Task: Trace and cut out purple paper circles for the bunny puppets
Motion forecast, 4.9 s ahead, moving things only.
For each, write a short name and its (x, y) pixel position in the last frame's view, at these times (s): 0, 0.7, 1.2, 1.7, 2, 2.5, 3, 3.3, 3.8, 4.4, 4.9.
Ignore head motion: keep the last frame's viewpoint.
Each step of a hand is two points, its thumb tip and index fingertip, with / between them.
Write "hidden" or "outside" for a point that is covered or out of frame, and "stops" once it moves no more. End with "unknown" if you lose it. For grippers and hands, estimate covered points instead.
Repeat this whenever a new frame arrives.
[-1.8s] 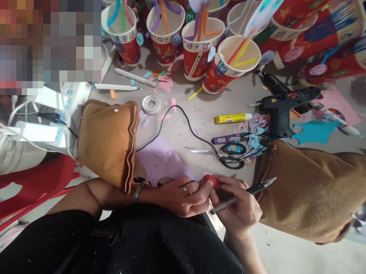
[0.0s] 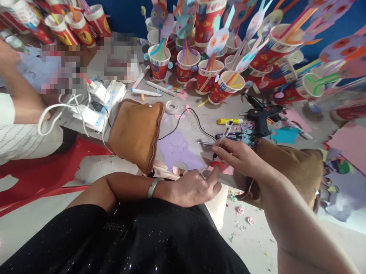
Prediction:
clear pen with black grip: (223, 139) (219, 140) (223, 155) (254, 165) (250, 181) (238, 195) (224, 195) (219, 195) (235, 186) (238, 181) (261, 189)
small red cap: (217, 164) (216, 164) (217, 164) (216, 164) (216, 164) (216, 165) (217, 165) (219, 165) (220, 167) (222, 165) (240, 169)
left hand: (207, 183)/(210, 178) (208, 183)/(210, 178) (208, 183)/(210, 178) (207, 183)/(210, 177) (206, 183)/(213, 173) (201, 181)/(216, 167) (203, 180)/(218, 166) (205, 181)/(219, 166) (203, 179)/(221, 164) (196, 183)/(205, 177) (196, 183)/(205, 177)
right hand: (212, 147)/(215, 153) (209, 150)/(212, 155) (219, 152)/(221, 157) (228, 161)/(227, 164) (227, 169)/(227, 170) (221, 177)/(221, 177) (212, 176)/(212, 175) (210, 176)/(209, 174) (224, 175)/(225, 168) (221, 168)/(226, 163) (238, 170)/(249, 168)

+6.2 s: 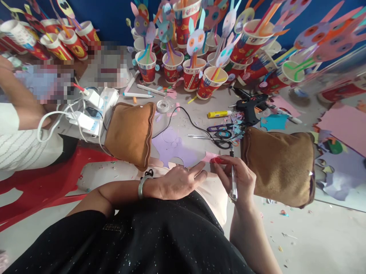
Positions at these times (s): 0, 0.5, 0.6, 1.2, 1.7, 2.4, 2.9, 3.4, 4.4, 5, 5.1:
clear pen with black grip: (233, 174) (233, 174) (233, 174) (234, 172) (236, 171) (235, 171) (234, 170) (241, 171) (240, 139) (256, 148) (259, 156)
left hand: (194, 178)/(202, 172) (196, 178)/(205, 173) (196, 178)/(204, 173) (194, 178)/(202, 172) (193, 178)/(203, 173) (194, 179)/(204, 173) (203, 176)/(213, 172) (203, 174)/(212, 170) (210, 178)/(209, 174) (207, 177)/(208, 175) (206, 176)/(208, 174)
right hand: (215, 163)/(218, 158) (215, 163)/(218, 158) (215, 164)/(218, 158) (215, 163)/(218, 158) (215, 164)/(219, 157) (214, 164)/(218, 157) (216, 163)/(218, 157) (226, 164)/(227, 155) (223, 140)/(225, 150) (231, 144)/(223, 142) (234, 149)/(226, 144)

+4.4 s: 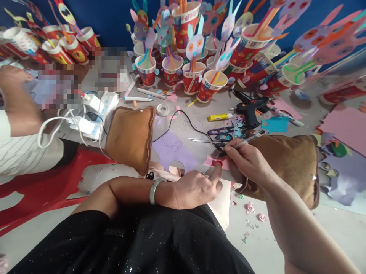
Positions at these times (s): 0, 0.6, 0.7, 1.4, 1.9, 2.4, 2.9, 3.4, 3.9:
clear pen with black grip: (241, 143) (257, 153) (260, 161) (240, 174) (238, 174) (239, 174) (239, 174) (267, 161) (232, 141)
right hand: (224, 144)/(226, 154) (232, 148)/(224, 146) (235, 153)/(227, 148) (221, 168)/(226, 163) (218, 168)/(225, 163) (218, 168)/(226, 164) (219, 168)/(226, 163) (242, 159)/(232, 153) (219, 149)/(217, 154)

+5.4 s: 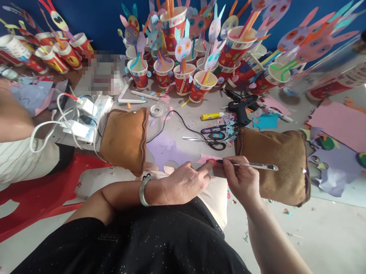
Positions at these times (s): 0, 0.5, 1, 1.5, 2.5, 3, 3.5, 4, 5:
clear pen with black grip: (247, 164) (239, 182) (236, 187) (216, 195) (212, 192) (217, 193) (233, 195) (222, 173) (252, 168)
small red cap: (211, 161) (212, 162) (212, 161) (213, 161) (215, 162) (214, 163) (215, 163) (216, 164) (231, 158)
left hand: (198, 180)/(202, 177) (199, 181)/(207, 175) (198, 181)/(204, 176) (201, 177)/(215, 163) stops
right hand: (224, 160)/(222, 162) (221, 171)/(218, 169) (219, 175)/(218, 172) (208, 179)/(204, 176) (207, 180)/(203, 176) (210, 179)/(207, 179) (222, 179)/(222, 173) (211, 167)/(212, 161) (227, 159)/(233, 155)

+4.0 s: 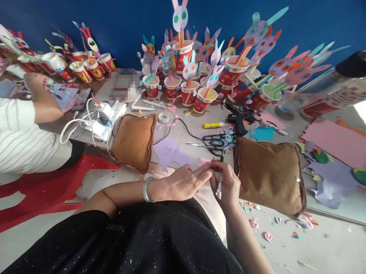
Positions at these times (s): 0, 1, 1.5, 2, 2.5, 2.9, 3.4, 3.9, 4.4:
clear pen with black grip: (220, 176) (246, 171) (228, 117) (223, 116) hidden hidden hidden hidden hidden
small red cap: (215, 166) (228, 161) hidden hidden hidden (211, 118) stops
small pink paper strip: (206, 163) (206, 163) (206, 163) (206, 163) (206, 163) (206, 163) (208, 162) (213, 163) (205, 184)
left hand: (200, 182)/(212, 172) (197, 190)/(198, 190) (195, 192)/(192, 192) (196, 197)/(194, 196) (195, 197)/(194, 195) (194, 196)/(192, 194) (197, 200)/(195, 197) (200, 197)/(203, 188) (204, 187)/(202, 183)
right hand: (211, 170)/(211, 164) (225, 163)/(230, 158) (216, 115)/(219, 110) (213, 117)/(217, 115) (205, 116)/(213, 109) (213, 122)/(216, 115) (214, 162)/(215, 162) (215, 166)/(220, 169) (205, 184)/(211, 189)

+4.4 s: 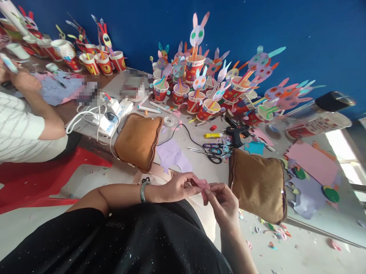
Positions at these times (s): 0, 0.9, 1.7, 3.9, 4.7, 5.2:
small pink paper strip: (204, 188) (199, 200) (200, 203) (227, 146) (217, 130) (217, 133)
black-handled scissors: (207, 153) (207, 153) (221, 164) (260, 140) (242, 125) (234, 126)
left hand: (204, 190)/(201, 187) (195, 204)/(197, 204) (196, 207)/(195, 206) (214, 148)/(214, 149) (219, 131)/(217, 133) (215, 134)/(212, 134)
right hand: (205, 188)/(209, 193) (218, 165)/(217, 164) (236, 159)/(235, 161) (243, 145)/(256, 145) (224, 132)/(223, 133) (218, 135)/(223, 140)

